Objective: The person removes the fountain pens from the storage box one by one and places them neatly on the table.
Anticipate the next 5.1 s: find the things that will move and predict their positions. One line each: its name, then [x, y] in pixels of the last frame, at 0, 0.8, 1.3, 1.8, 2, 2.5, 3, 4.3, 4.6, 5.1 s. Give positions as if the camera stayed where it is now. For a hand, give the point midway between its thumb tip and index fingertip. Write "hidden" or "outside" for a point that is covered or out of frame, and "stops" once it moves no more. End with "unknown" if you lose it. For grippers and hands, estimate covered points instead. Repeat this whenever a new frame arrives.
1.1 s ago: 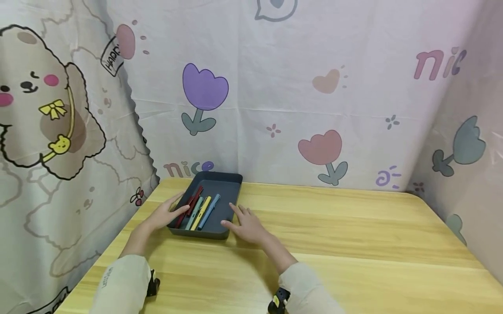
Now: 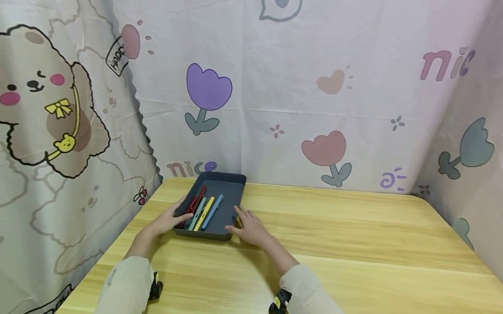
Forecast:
dark gray storage box: [211, 206] [216, 208] [219, 210] [221, 212] [222, 212] [226, 214] [229, 215] [238, 219] stops
blue fountain pen: [213, 212] [219, 215] [220, 217] [223, 218] [224, 219] [227, 221] [230, 222] [240, 227] stops
yellow fountain pen: [204, 214] [210, 217] [213, 218] [214, 220] [216, 221] [219, 222] [222, 224] [232, 229] stops
left hand: [181, 205] [187, 208] [189, 211] [191, 212] unknown
right hand: [225, 218] [232, 221] [235, 223] [238, 224] [239, 225] [243, 227] [247, 229] [258, 234] unknown

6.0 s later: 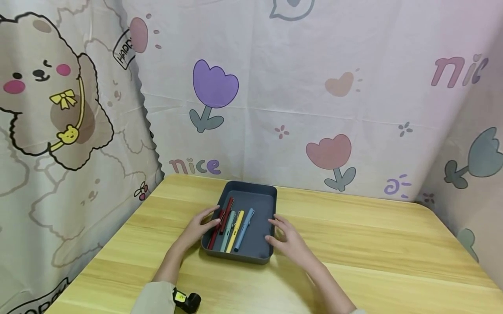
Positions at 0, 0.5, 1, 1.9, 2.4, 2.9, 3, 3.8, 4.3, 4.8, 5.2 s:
right hand: [262, 230] [242, 224] [236, 226] [232, 231] [233, 232] [234, 233] [235, 233] [235, 231] [232, 229] stops

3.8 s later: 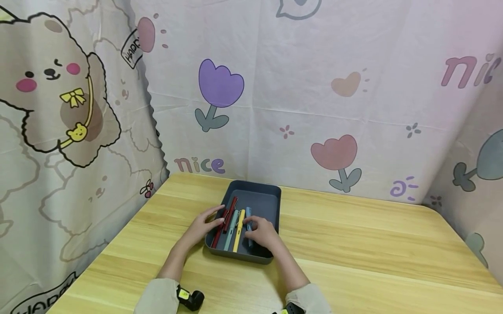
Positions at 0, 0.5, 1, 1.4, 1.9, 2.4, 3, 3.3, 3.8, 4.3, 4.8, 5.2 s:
blue fountain pen: [249, 228] [248, 226] [249, 222] [250, 222] [260, 221] [276, 219] [290, 224] [291, 226] [289, 232] stops
right hand: [238, 230] [236, 228] [237, 226] [238, 226] [247, 225] [263, 222] [279, 227] [281, 230] [280, 236] stops

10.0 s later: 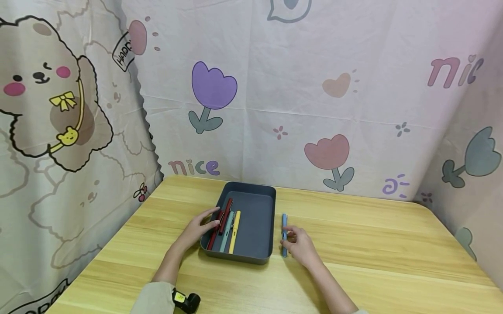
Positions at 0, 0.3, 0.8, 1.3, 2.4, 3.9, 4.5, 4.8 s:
right hand: [277, 238] [279, 235] [273, 229] [251, 226] [224, 236] [225, 240] stops

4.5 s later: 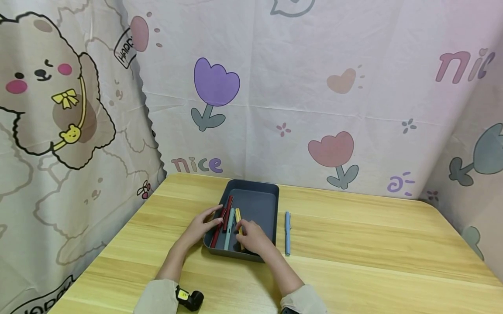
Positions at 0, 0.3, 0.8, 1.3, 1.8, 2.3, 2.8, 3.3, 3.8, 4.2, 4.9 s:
yellow fountain pen: [240, 229] [240, 229] [239, 229] [238, 228] [239, 225] [244, 221] [255, 219] [270, 219] [288, 221] [294, 222] [299, 228]
right hand: [230, 236] [230, 239] [229, 237] [226, 237] [228, 234] [233, 229] [244, 228] [260, 228] [278, 228] [285, 230] [291, 235]

